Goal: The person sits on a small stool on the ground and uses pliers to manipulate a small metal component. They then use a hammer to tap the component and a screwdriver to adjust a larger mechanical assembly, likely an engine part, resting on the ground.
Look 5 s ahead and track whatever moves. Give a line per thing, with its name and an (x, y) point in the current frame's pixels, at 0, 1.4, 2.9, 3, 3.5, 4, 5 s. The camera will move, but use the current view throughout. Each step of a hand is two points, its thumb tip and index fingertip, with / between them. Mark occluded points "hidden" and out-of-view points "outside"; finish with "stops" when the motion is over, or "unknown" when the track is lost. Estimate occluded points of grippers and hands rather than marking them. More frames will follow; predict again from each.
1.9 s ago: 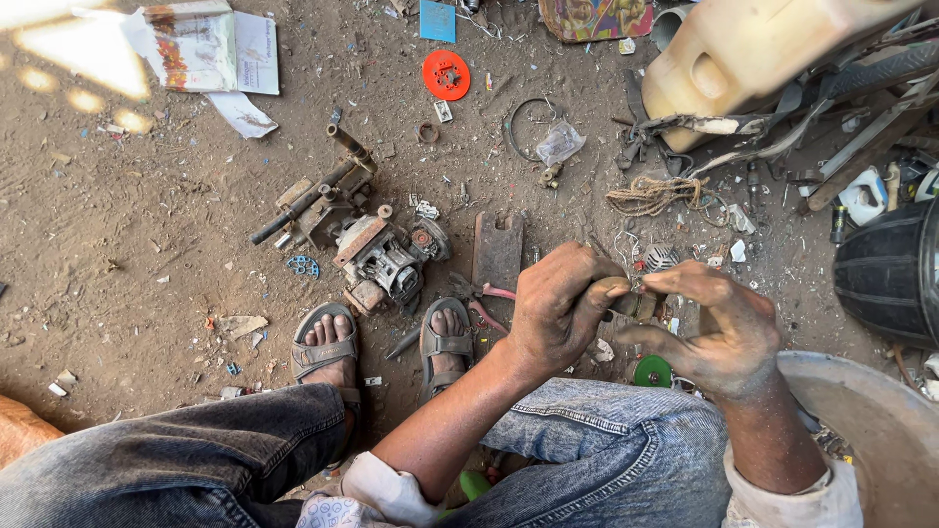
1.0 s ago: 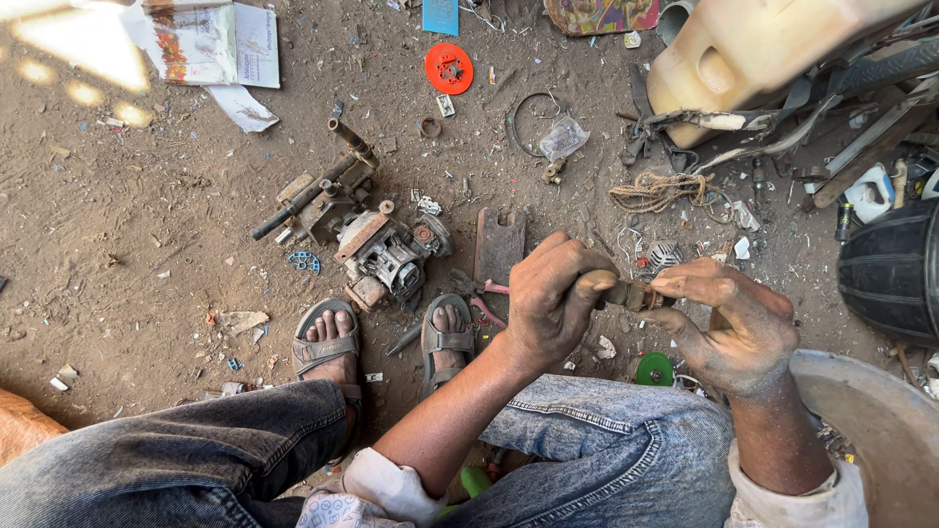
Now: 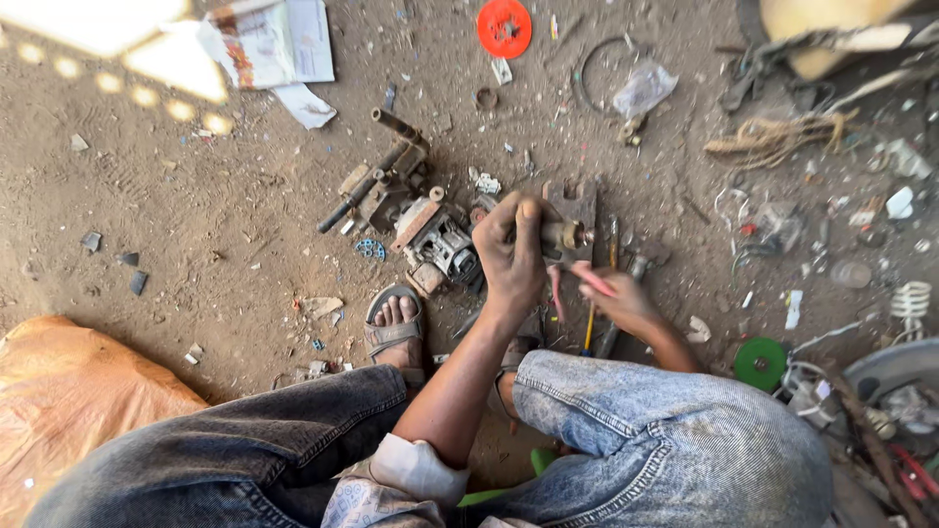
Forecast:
small brass valve fitting: (560, 235) (560, 306) (576, 287) (589, 270) (625, 231) (608, 303) (629, 305)
pink-handled pliers: (569, 279) outside (565, 509) (577, 499) (631, 476) (620, 526) (665, 517)
left hand: (532, 200)/(550, 220) (582, 327)/(552, 280) (535, 261)/(562, 271) (547, 236)/(577, 260) (633, 350)/(596, 227) (588, 281)/(621, 292) (615, 242)/(620, 279)
right hand: (578, 287)/(573, 283) (637, 416)/(621, 358) (642, 387)/(655, 387) (647, 381)/(662, 378) (690, 359)/(703, 348) (713, 378)/(718, 337) (713, 373)/(734, 340)

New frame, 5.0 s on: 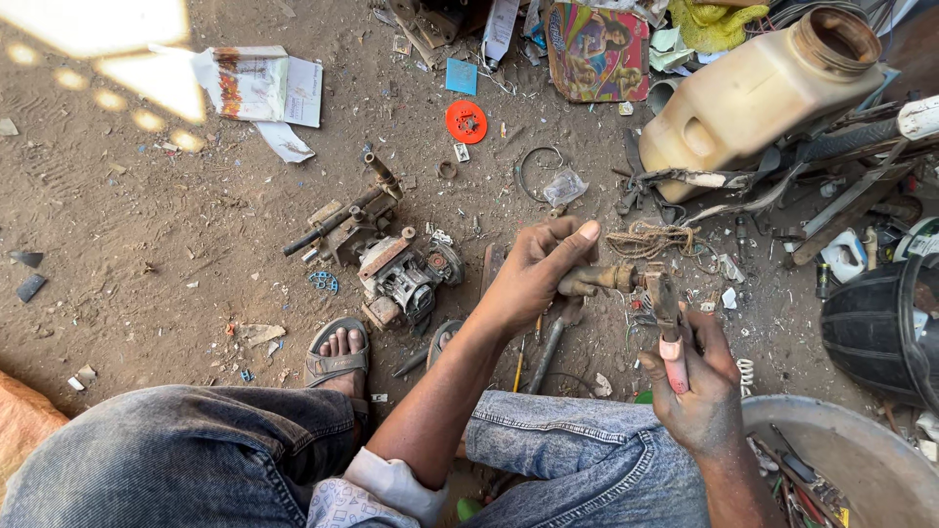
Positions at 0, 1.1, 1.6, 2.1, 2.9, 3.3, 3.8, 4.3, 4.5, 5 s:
small brass valve fitting: (599, 277) (588, 260) (590, 265) (593, 270) (590, 272) (592, 263) (598, 264) (611, 273) (616, 272) (621, 274)
pink-handled pliers: (668, 327) (668, 324) (663, 329) (662, 334) (658, 337) (652, 327) (659, 324) (642, 329) (646, 326) (651, 327)
left hand: (594, 227)/(590, 262) (607, 254)/(602, 255) (607, 259)/(604, 261) (605, 268)/(602, 267) (574, 232)/(584, 265) (575, 244)/(584, 236) (583, 256)/(569, 232) (605, 270)/(590, 245) (608, 271)/(590, 242) (613, 278)/(604, 253)
right hand: (643, 352)/(656, 325) (634, 359)/(645, 318) (636, 360)/(652, 321) (640, 365)/(654, 320) (635, 360)/(646, 331) (628, 364)/(629, 319) (640, 366)/(635, 324) (633, 369)/(619, 337) (628, 362)/(615, 340) (641, 367)/(619, 338)

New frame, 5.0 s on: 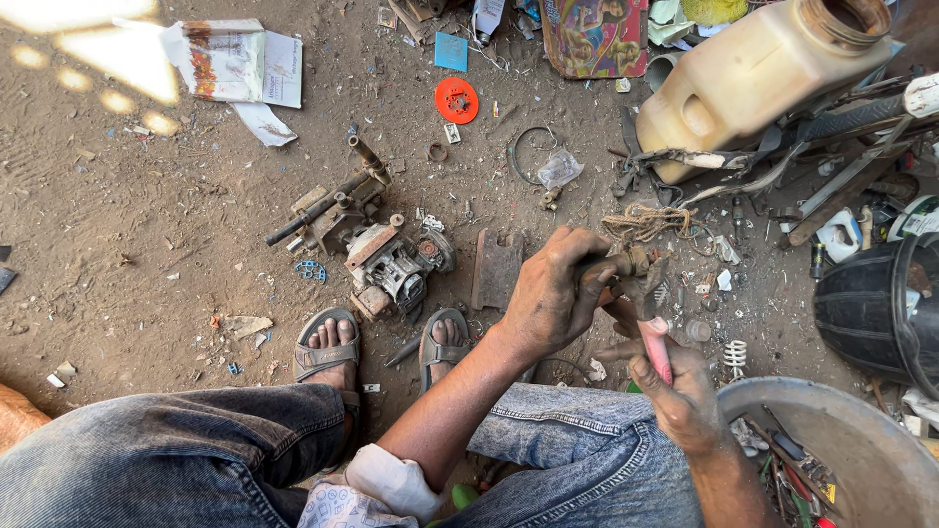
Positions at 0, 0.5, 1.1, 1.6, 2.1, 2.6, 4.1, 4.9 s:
small brass valve fitting: (619, 265) (624, 274) (619, 266) (616, 273) (578, 248) (501, 276) (495, 258) (483, 256)
pink-handled pliers: (647, 317) (659, 334) (655, 320) (661, 332) (668, 297) (522, 354) (512, 351) (512, 351)
metal-handled hammer: (540, 353) (540, 353) (540, 353) (540, 353) (540, 353) (540, 353) (540, 353) (646, 255)
left hand: (610, 270)/(601, 243) (631, 299)/(624, 250) (620, 288)/(626, 246) (599, 240)/(612, 265) (569, 237)/(565, 232) (507, 284)/(501, 273) (496, 268)/(491, 257) (468, 270)/(471, 251)
right hand: (636, 359)/(613, 328) (651, 404)/(621, 361) (626, 368)/(624, 337) (637, 357)/(636, 337) (660, 351)/(645, 309) (516, 381)/(517, 357) (534, 344)/(540, 329) (546, 343)/(548, 348)

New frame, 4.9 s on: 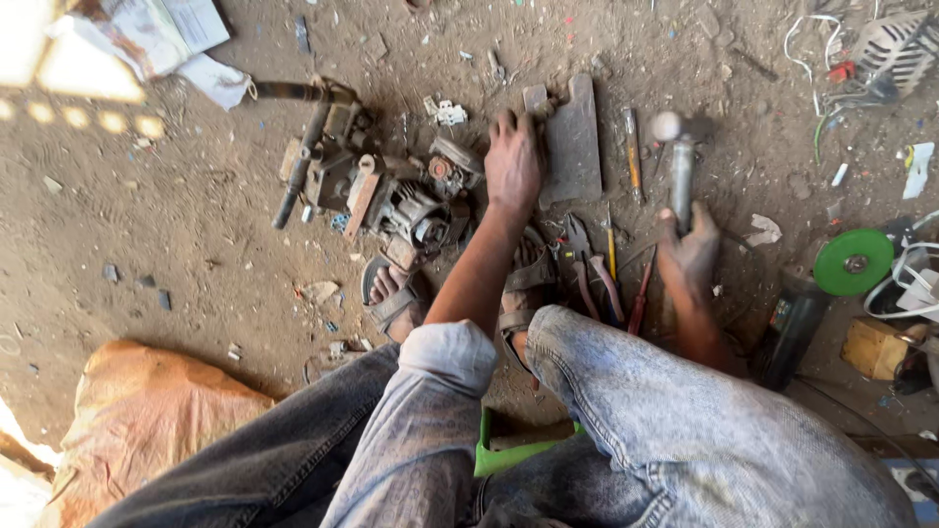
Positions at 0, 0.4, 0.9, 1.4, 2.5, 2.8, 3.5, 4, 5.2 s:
small brass valve fitting: (538, 116) (534, 115) (528, 114) (523, 113) hidden hidden (546, 147) (630, 231) (768, 527)
metal-handled hammer: (682, 169) (586, 133) (587, 131) (594, 115) (569, 146) (568, 151) (667, 219) (671, 300) hidden
left hand: (523, 146)/(520, 116) (519, 146)/(513, 126) (517, 162)/(513, 130) (513, 159)/(503, 123) (511, 170)/(508, 148) (515, 176)/(515, 162) (537, 166)/(537, 143) (621, 247)/(624, 224) outside
right hand: (664, 210)/(670, 214) (598, 177)/(604, 149) (594, 161)/(603, 124) (605, 157)/(608, 131) (578, 183)/(578, 163) (578, 186)/(585, 171) (652, 256)/(668, 240) (714, 296)/(731, 225) outside/(886, 482)

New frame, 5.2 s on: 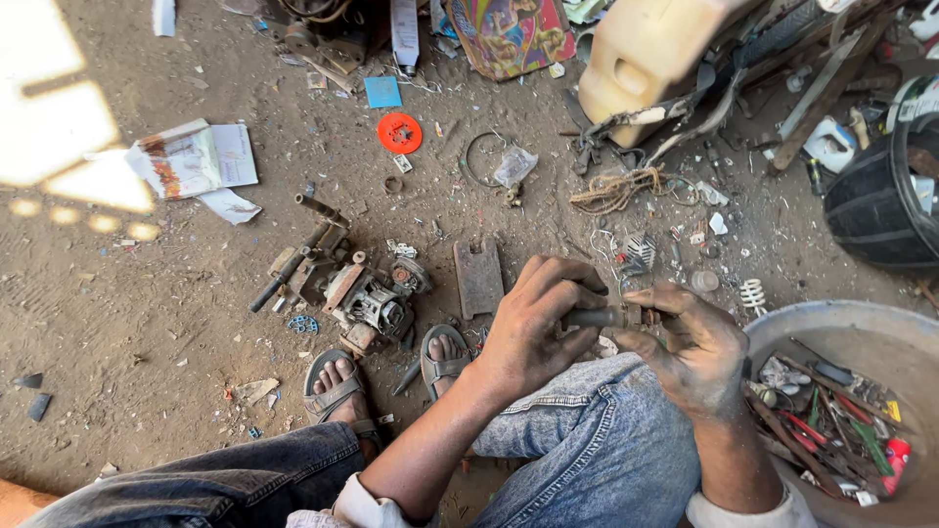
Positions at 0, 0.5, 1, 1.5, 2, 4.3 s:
small brass valve fitting: (605, 315) (602, 317) (604, 315) (622, 316) (629, 312) hidden
left hand: (594, 338)/(595, 308) (599, 334)/(599, 306) (600, 338)/(600, 304) (621, 362)/(599, 307) (627, 353)/(611, 301) (452, 211)/(446, 196)
right hand: (627, 339)/(639, 295) (632, 337)/(648, 304) (634, 340)/(653, 306) (662, 315)/(663, 283) (660, 298)/(635, 281) outside

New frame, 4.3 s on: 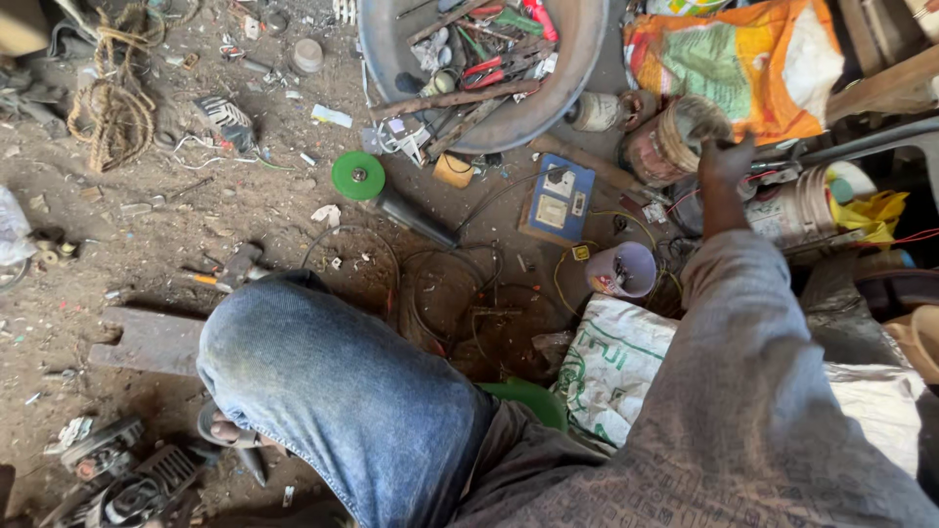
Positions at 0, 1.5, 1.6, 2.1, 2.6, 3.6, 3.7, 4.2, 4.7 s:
pink-handled pliers: (304, 371) (304, 371) (304, 371) (304, 371) (304, 371) (304, 371) (304, 371) (304, 371) (323, 340)
engine pump assembly with pipes: (125, 484) (125, 484) (125, 484) (125, 484) (128, 526) (153, 409) (162, 395) (203, 385) (184, 361)
left hand: (4, 433)/outside outside outside outside outside (85, 311)/(124, 321) (121, 287)/(153, 298) (171, 336)/(114, 321) (172, 346)/(118, 338)
right hand: (755, 132)/(759, 128) (365, 277)/(363, 277) (375, 276)/(372, 276) (382, 277)/(376, 278) (379, 283)/(367, 288) (331, 220)/(315, 228) (354, 193)/(345, 202) (345, 332)/(342, 325) (351, 339)/(339, 327)

